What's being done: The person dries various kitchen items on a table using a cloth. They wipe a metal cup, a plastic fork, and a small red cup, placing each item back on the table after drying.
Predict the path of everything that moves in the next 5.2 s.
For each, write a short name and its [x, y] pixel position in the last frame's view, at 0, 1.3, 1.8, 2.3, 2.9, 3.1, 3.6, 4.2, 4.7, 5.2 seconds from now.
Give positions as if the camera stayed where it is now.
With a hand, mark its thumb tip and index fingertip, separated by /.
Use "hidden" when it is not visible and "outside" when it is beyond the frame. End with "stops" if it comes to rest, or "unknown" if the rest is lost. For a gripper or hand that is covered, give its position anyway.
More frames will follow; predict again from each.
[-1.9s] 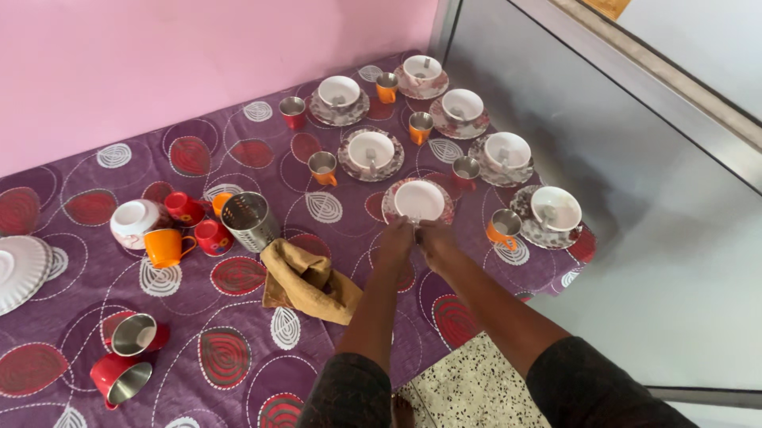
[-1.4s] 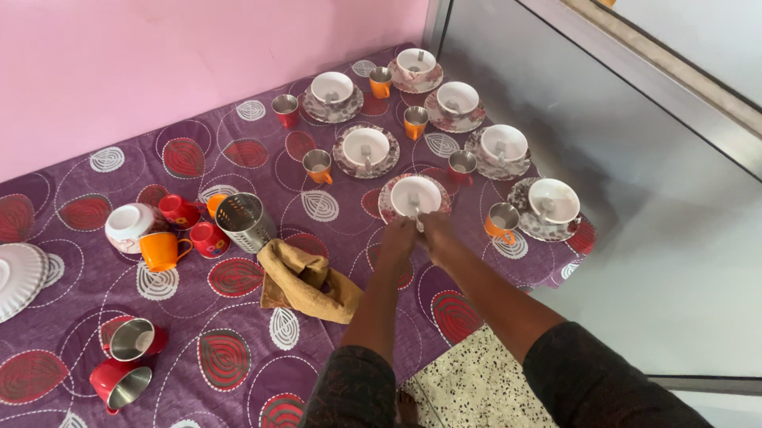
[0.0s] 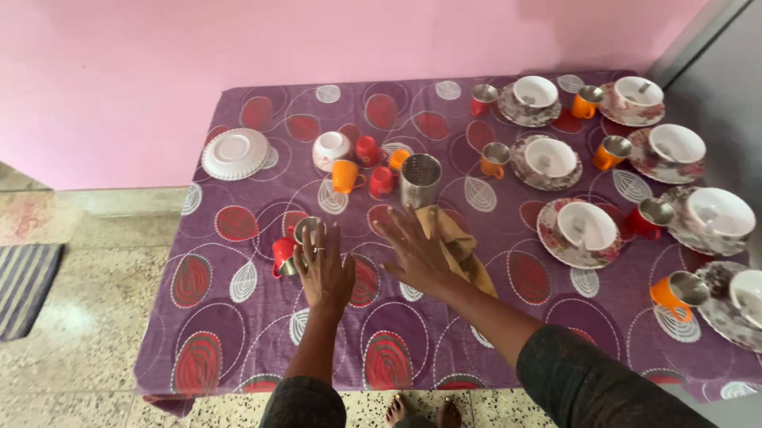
small red steel-lined cup: [285, 256] [285, 256] [285, 256] [343, 254] [420, 252] [437, 244] [427, 240] [421, 260] [437, 243] [448, 247]
mustard-yellow cloth: [455, 247] [455, 247] [455, 247] [455, 247] [455, 247] [477, 274] [473, 279] [462, 274] [482, 269] [478, 275]
left hand: [352, 257]/[333, 224] [302, 288]/[294, 260] [305, 279]/[296, 253] [330, 279]/[324, 267] [399, 227]/[405, 239] [410, 223]/[425, 229] [406, 228]/[411, 228] [400, 247]/[409, 252] [441, 254]/[440, 249] [441, 268]/[443, 241]
right hand: [382, 266]/[377, 223] [307, 261]/[279, 246] [315, 261]/[298, 246] [332, 277]/[321, 266] [425, 236]/[415, 237] [449, 226]/[443, 224] [445, 256]/[450, 228] [467, 251]/[471, 236] [482, 260]/[496, 236] [464, 278]/[464, 236]

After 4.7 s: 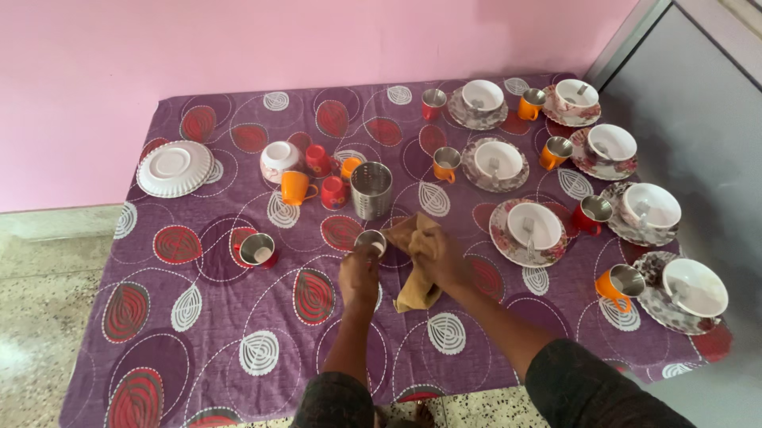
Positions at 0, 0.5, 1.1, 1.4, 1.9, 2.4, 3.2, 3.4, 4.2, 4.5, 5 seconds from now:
small red steel-lined cup: [370, 246] [379, 249] [379, 249] [378, 248] [375, 258] [372, 256] [367, 253] [377, 254] [391, 243] [397, 239] hidden
mustard-yellow cloth: [417, 266] [411, 273] [411, 273] [411, 273] [408, 254] [384, 232] [379, 282] [389, 282] [404, 231] [416, 246] [395, 234]
left hand: [375, 257]/[374, 252] [375, 271]/[374, 243] [358, 272]/[370, 237] [369, 266]/[370, 260] [370, 254]/[368, 245] [344, 233]/[373, 237] [341, 229]/[381, 234] [353, 226]/[386, 247] [408, 239]/[399, 218] [419, 243]/[421, 236] [348, 210]/[383, 218]
right hand: [417, 257]/[428, 233] [400, 277]/[394, 236] [389, 276]/[387, 228] [399, 292]/[399, 226] [411, 263]/[399, 248] [380, 286]/[363, 247] [367, 276]/[373, 234] [376, 272]/[389, 227] [412, 218]/[408, 226] [420, 220]/[425, 240] [370, 275]/[364, 233]

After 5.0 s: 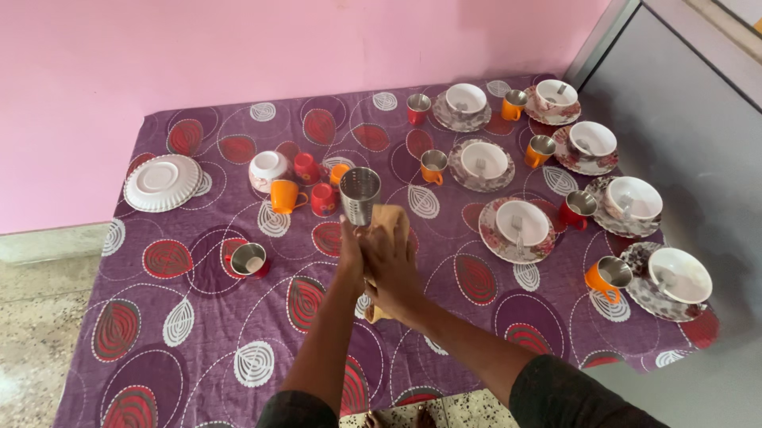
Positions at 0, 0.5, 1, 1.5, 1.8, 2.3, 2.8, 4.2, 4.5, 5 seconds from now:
small red steel-lined cup: hidden hidden hidden [372, 243] [353, 258] [357, 255] hidden [367, 239] [361, 224] [369, 237]
mustard-yellow cloth: [388, 238] [383, 294] [377, 277] [381, 266] [392, 237] [378, 281] [373, 260] [379, 266] [370, 256] [377, 258]
left hand: [341, 217]/[376, 223] [348, 227]/[381, 237] [358, 240]/[374, 239] [361, 235]/[378, 246] [341, 243]/[349, 237] [369, 247]/[362, 230] [358, 231]/[369, 227] [356, 221]/[365, 223] [350, 216]/[362, 217] [358, 231]/[362, 224]
right hand: [365, 281]/[358, 238] [359, 291]/[363, 231] [371, 234]/[379, 238] [397, 228]/[401, 220] [415, 214]/[417, 208] [386, 242]/[379, 254] [367, 261]/[369, 238] [380, 241]/[386, 238] [362, 251]/[368, 223] [373, 244]/[381, 223]

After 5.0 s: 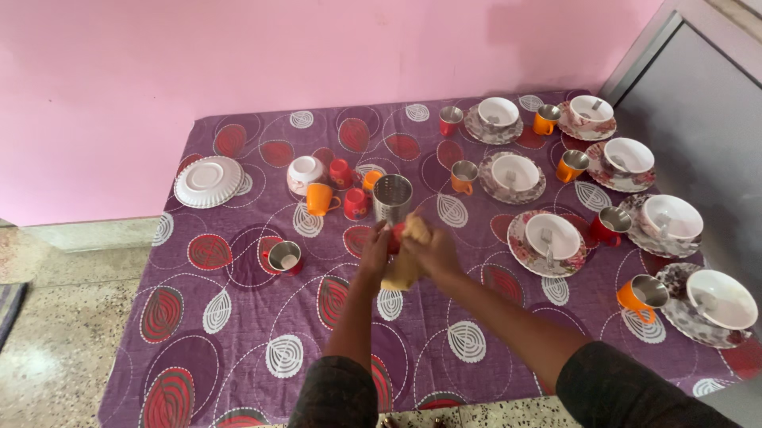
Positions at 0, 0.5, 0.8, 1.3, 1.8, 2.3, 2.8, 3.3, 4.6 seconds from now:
small red steel-lined cup: [396, 235] [385, 244] [392, 246] [402, 250] [403, 245] [403, 240] [398, 242] [392, 245] hidden
mustard-yellow cloth: [406, 256] [403, 253] [404, 274] [431, 246] [396, 247] [413, 267] [405, 251] [409, 281] [424, 282]
left hand: [386, 229]/[390, 223] [377, 227]/[394, 241] [391, 241]/[399, 229] [393, 243]/[411, 247] [379, 231]/[403, 239] [404, 243]/[412, 244] [372, 222]/[399, 227] [376, 230]/[404, 239] [369, 225]/[414, 236]
right hand: [402, 242]/[410, 222] [402, 281]/[392, 242] [402, 247]/[406, 234] [450, 218]/[454, 218] [397, 281]/[386, 238] [417, 226]/[424, 223] [406, 279]/[397, 236] [405, 242]/[409, 233] [407, 282]/[398, 231]

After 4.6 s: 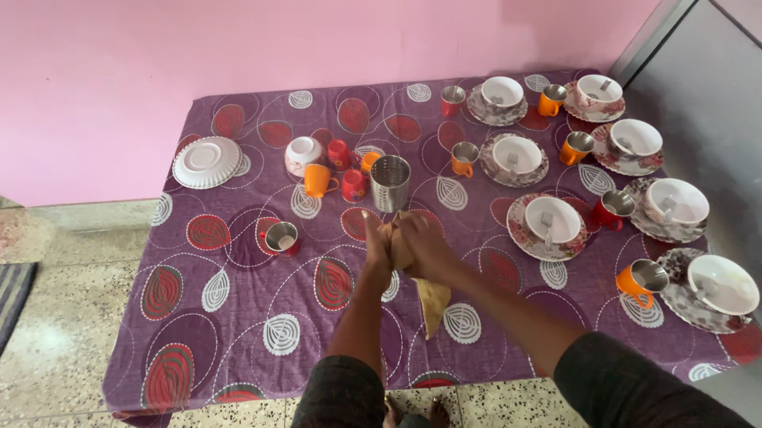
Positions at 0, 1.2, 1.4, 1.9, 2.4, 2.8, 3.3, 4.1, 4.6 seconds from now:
small red steel-lined cup: hidden hidden [387, 248] [405, 223] [398, 245] [400, 251] [401, 244] [402, 234] [396, 246]
mustard-yellow cloth: [419, 271] [410, 240] [413, 263] [411, 251] [429, 238] [416, 267] [403, 252] [411, 248] [412, 246]
left hand: [365, 214]/[411, 224] [379, 214]/[401, 221] [370, 214]/[398, 228] [398, 220]/[396, 224] [388, 228]/[396, 234] [399, 240]/[397, 227] [395, 225]/[407, 230] [392, 223]/[402, 231] [385, 224]/[401, 227]
right hand: [402, 271]/[394, 220] [410, 265]/[394, 224] [397, 265]/[399, 216] [421, 212]/[425, 212] [436, 219]/[443, 213] [420, 230]/[415, 242] [398, 275]/[402, 242] [408, 237]/[422, 220] [403, 255]/[407, 235]

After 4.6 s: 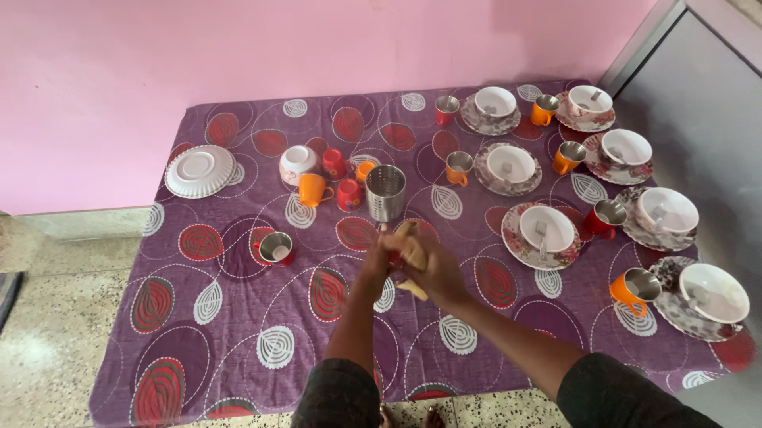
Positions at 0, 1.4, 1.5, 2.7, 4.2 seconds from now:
mustard-yellow cloth: [411, 254] [401, 246] [390, 250] [390, 245] [416, 283]
left hand: [383, 232]/[399, 235] [377, 240]/[393, 245] [377, 242]/[392, 247] [357, 232]/[395, 234] [368, 227]/[402, 231]
right hand: [403, 264]/[406, 243] [398, 263]/[406, 228] [385, 279]/[388, 240] [391, 287]/[377, 256] [397, 289]/[391, 231]

